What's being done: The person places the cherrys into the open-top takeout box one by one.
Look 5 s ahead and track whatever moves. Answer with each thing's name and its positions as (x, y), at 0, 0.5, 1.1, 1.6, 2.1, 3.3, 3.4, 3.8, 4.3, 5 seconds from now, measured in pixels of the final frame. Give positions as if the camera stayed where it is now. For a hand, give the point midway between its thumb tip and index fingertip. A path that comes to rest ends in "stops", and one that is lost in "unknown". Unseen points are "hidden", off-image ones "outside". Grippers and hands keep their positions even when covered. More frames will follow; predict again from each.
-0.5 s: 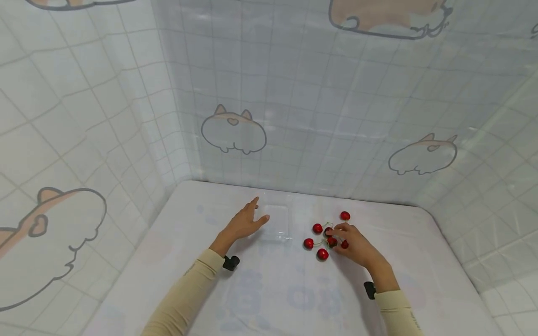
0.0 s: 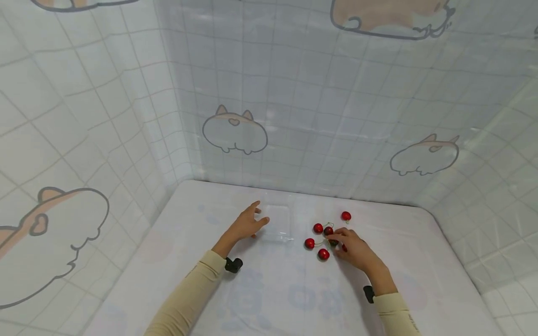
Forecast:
pair of red cherries joined at the stem: (336, 243) (338, 243) (339, 243) (340, 236) (334, 223) (287, 203) (284, 204) (273, 204) (273, 208) (272, 212)
right hand: (325, 248) (326, 247) (328, 246) (330, 238) (322, 225) (274, 207) (271, 208) (261, 209) stops

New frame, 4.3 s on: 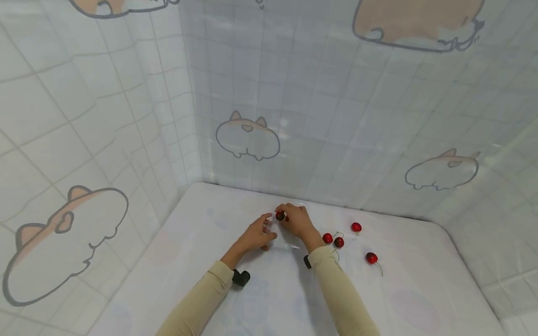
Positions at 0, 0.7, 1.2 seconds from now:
right hand: (271, 219) (269, 219) (280, 209)

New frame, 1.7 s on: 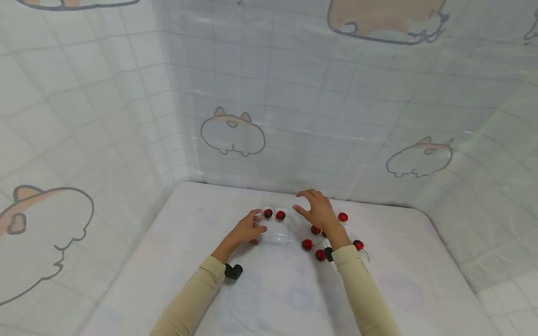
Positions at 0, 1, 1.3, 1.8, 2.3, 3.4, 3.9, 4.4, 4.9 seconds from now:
pair of red cherries joined at the stem: (319, 231) (319, 231) (319, 231) (319, 231) (321, 229) (321, 227) (317, 223) (311, 215) (301, 209)
right hand: (288, 202) (312, 214) (311, 218) (309, 229) (307, 232) (308, 230) (304, 225) (298, 217) (287, 212)

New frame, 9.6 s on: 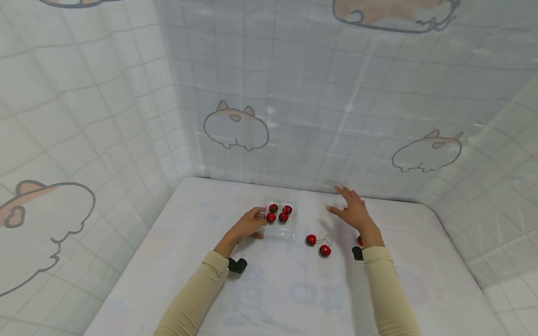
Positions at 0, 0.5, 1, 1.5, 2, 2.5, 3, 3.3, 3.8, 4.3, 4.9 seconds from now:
single red cherry: (347, 214) (347, 214) (347, 214) (347, 211) (344, 210) (328, 198) (308, 197) (299, 196) (287, 199) (280, 205) (282, 209)
right hand: (327, 198) (332, 204) (336, 210) (339, 213) (335, 210) (319, 200) (297, 199) (288, 199) (277, 202) (270, 208) (270, 211)

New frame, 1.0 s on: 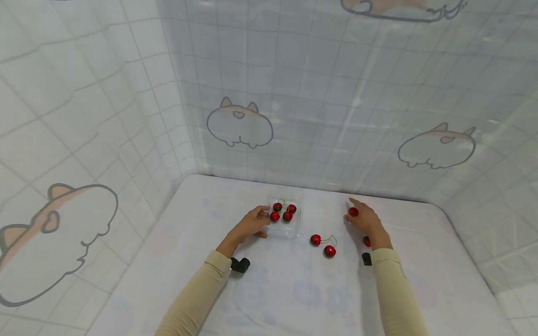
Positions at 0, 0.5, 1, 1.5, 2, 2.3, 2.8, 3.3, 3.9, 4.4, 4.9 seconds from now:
single red cherry: (353, 212) (354, 210) (351, 209) (334, 197) (314, 195) (305, 195) (292, 198) (285, 205) (287, 209) stops
right hand: (342, 209) (345, 212) (342, 209) (325, 199) (303, 198) (293, 198) (282, 201) (274, 208) (274, 211) (288, 204) (301, 210)

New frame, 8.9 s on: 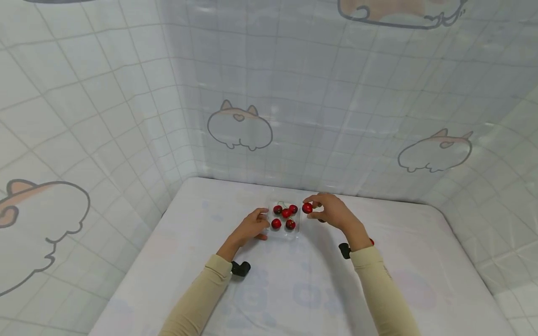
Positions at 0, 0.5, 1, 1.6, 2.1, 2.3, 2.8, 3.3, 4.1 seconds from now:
pair of red cherries joined at the stem: (314, 214) (297, 208) (281, 208) (280, 211) (280, 215) (279, 218) stops
right hand: (299, 212) (282, 207) (268, 209) (267, 212) (266, 217) (266, 217) (271, 213) (281, 210) (319, 219)

